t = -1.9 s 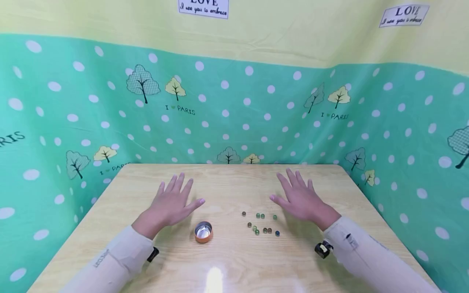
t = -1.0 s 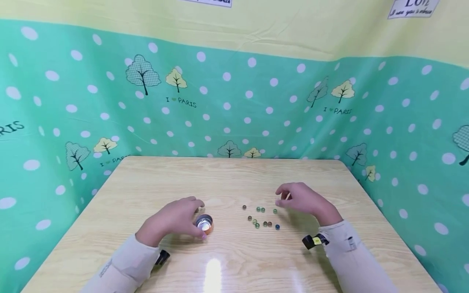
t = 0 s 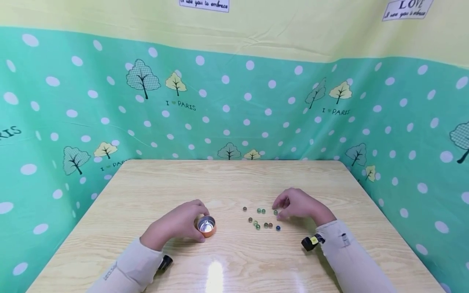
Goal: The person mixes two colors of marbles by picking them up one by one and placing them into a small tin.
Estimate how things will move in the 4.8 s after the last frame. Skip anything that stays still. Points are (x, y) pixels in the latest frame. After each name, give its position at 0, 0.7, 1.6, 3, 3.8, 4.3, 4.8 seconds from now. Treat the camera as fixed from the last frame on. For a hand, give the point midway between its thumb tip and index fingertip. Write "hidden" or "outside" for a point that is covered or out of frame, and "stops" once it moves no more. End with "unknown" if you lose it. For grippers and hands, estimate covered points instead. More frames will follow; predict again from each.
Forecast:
green glass marble: (276, 212) (276, 212) (261, 205) (234, 203) (224, 210) (220, 219) (217, 222)
right hand: (274, 215) (274, 215) (260, 208) (230, 206) (220, 215) (216, 223) (213, 227)

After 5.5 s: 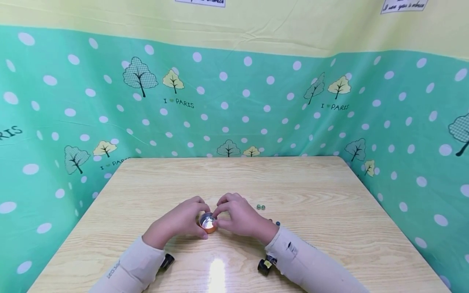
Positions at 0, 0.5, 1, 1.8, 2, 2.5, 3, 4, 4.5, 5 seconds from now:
right hand: (210, 223) (214, 217) (223, 209) (235, 207) (239, 205) (243, 203) (242, 206) stops

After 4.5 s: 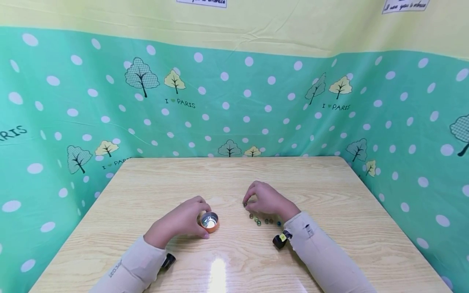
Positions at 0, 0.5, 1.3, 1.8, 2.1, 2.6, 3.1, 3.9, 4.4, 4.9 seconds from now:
brown glass marble: (245, 205) (245, 205) (244, 206) (241, 204) (241, 204) (237, 204) (232, 203) (225, 209) (222, 212) (219, 215)
right hand: (243, 209) (242, 209) (241, 209) (239, 209) (239, 208) (235, 209) (229, 207) (222, 212) (218, 216) (216, 219)

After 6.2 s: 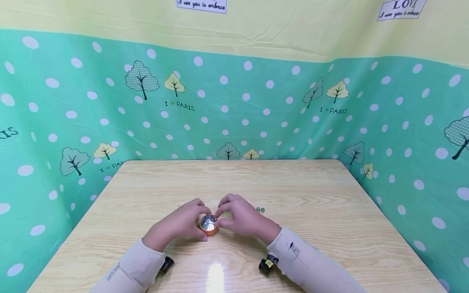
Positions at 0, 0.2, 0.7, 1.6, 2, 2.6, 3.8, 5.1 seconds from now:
right hand: (212, 224) (212, 224) (212, 224) (215, 222) (219, 219) (236, 221) (254, 210) (262, 208)

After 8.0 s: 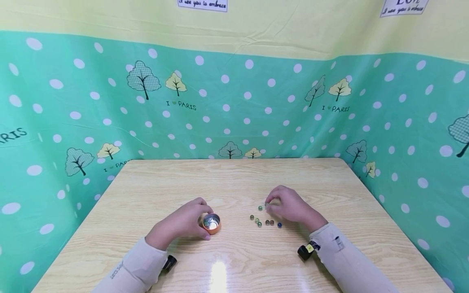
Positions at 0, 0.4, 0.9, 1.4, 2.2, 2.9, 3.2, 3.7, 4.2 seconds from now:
green glass marble: (267, 205) (267, 204) (264, 202) (256, 201) (236, 202) (231, 207) (228, 209) (226, 211) (223, 215)
right hand: (264, 208) (264, 206) (261, 205) (252, 205) (233, 206) (227, 210) (224, 213) (223, 215) (220, 219)

